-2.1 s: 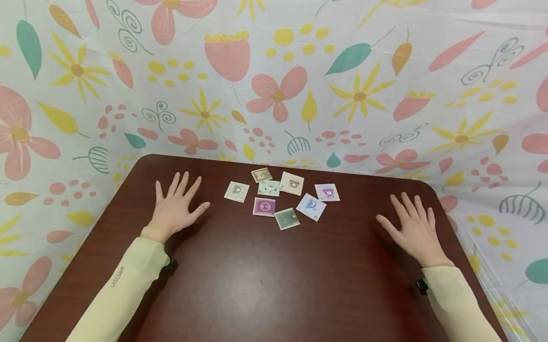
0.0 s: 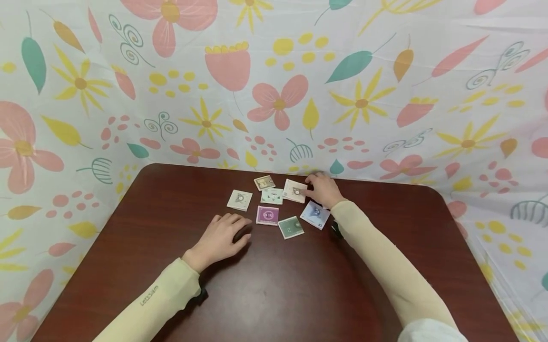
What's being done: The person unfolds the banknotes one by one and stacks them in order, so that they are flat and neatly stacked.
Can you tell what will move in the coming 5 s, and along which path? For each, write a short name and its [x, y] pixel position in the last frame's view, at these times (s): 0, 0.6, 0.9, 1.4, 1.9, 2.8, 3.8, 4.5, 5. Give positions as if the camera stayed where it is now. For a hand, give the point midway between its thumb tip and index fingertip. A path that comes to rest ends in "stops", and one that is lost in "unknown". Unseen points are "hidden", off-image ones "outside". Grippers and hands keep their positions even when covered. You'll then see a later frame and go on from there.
beige 20 banknote: [295, 191] [294, 194] [294, 193] [297, 195] [298, 210] [289, 244] stops
left hand: [259, 229] [261, 229] [260, 229] [265, 231] [273, 233] [284, 241] [283, 239] [285, 232] [285, 233]
right hand: [313, 187] [314, 190] [313, 188] [319, 191] [321, 208] [310, 240] [308, 239] [309, 234] [306, 232]

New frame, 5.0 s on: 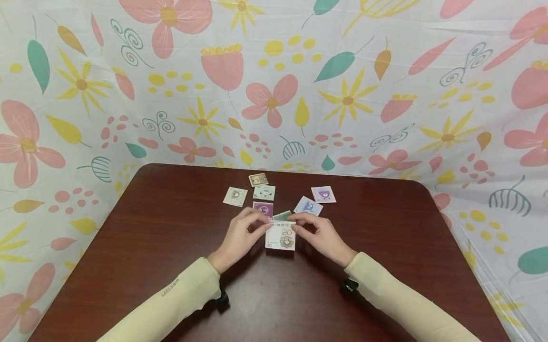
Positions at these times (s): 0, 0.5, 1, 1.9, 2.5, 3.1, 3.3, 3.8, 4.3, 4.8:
beige 20 banknote: [280, 236] [280, 241] [279, 248] [286, 247] [284, 250] stops
left hand: [279, 225] [279, 229] [279, 233] [271, 235] [269, 242] [270, 244] stops
right hand: [299, 223] [301, 225] [302, 229] [315, 236] [313, 244] [312, 247] [313, 247] [316, 238] [330, 212] [328, 211]

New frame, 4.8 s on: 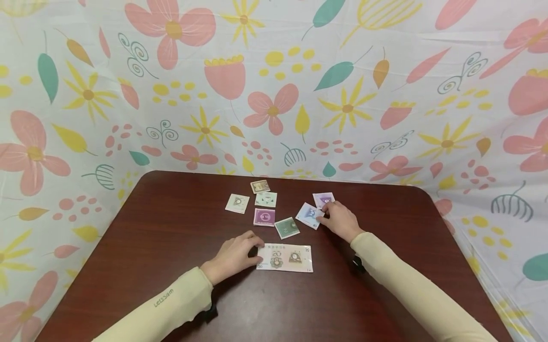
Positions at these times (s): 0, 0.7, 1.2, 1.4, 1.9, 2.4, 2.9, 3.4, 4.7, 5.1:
blue 10 banknote: [310, 216] [309, 216] [309, 217] [312, 219] [313, 225] [297, 240] [293, 247] [291, 246] [279, 229] [283, 230]
left hand: [271, 253] [272, 253] [271, 253] [271, 252] [275, 248] [288, 229] [291, 237] [286, 243] [276, 233] [280, 236]
right hand: [330, 216] [329, 216] [330, 212] [333, 212] [332, 215] [313, 226] [304, 230] [297, 224] [302, 223] [303, 224]

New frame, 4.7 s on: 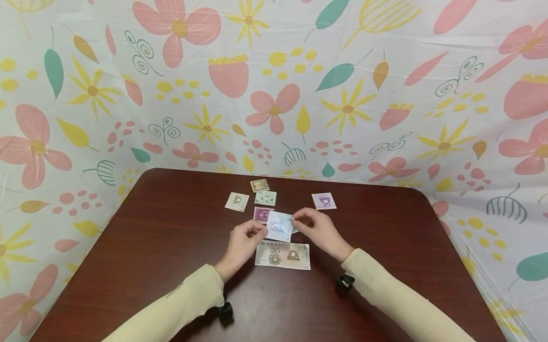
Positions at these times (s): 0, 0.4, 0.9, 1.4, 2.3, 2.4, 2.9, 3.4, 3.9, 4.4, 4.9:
blue 10 banknote: [279, 226] [283, 228] [286, 236] [289, 244] [288, 240] [288, 240] [284, 237] [283, 251] stops
left hand: [276, 231] [279, 234] [278, 228] [279, 223] [273, 229] [272, 230] [269, 235] [271, 248] [271, 251] stops
right hand: [301, 222] [302, 222] [305, 226] [308, 234] [322, 229] [323, 228] [318, 234] [315, 248] [314, 251] stops

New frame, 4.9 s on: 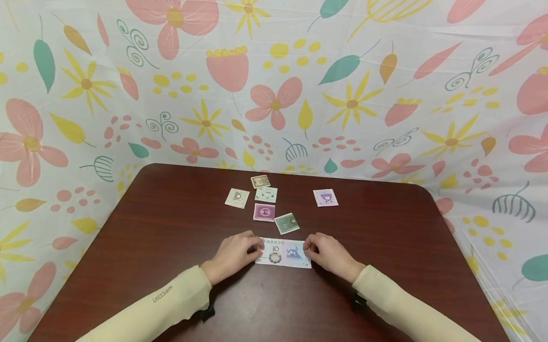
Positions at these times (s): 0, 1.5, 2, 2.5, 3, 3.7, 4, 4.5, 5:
light purple 5 banknote: [325, 198] [325, 198] [326, 201] [327, 202] [327, 205] [324, 206] [320, 204] [305, 212] [292, 219]
left hand: [271, 251] [271, 251] [271, 252] [271, 252] [271, 253] [271, 254] [271, 255] [276, 237] [287, 222]
right hand: [315, 252] [344, 203] [343, 208] [343, 200] [345, 203] [344, 201] [341, 203] [327, 218] [316, 229]

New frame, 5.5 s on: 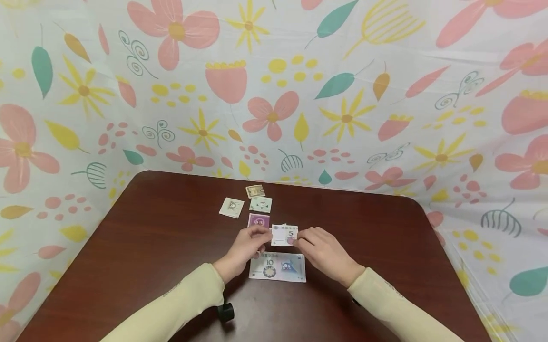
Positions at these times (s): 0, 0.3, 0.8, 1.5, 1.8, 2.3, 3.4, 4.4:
light purple 5 banknote: [284, 235] [284, 237] [279, 234] [280, 238] [278, 243] [286, 246] [279, 269] [279, 267]
left hand: [282, 236] [281, 239] [277, 236] [276, 239] [275, 243] [271, 245] [261, 266] [265, 268]
right hand: [304, 245] [303, 248] [305, 244] [298, 232] [299, 232] [314, 239] [306, 264] [304, 263]

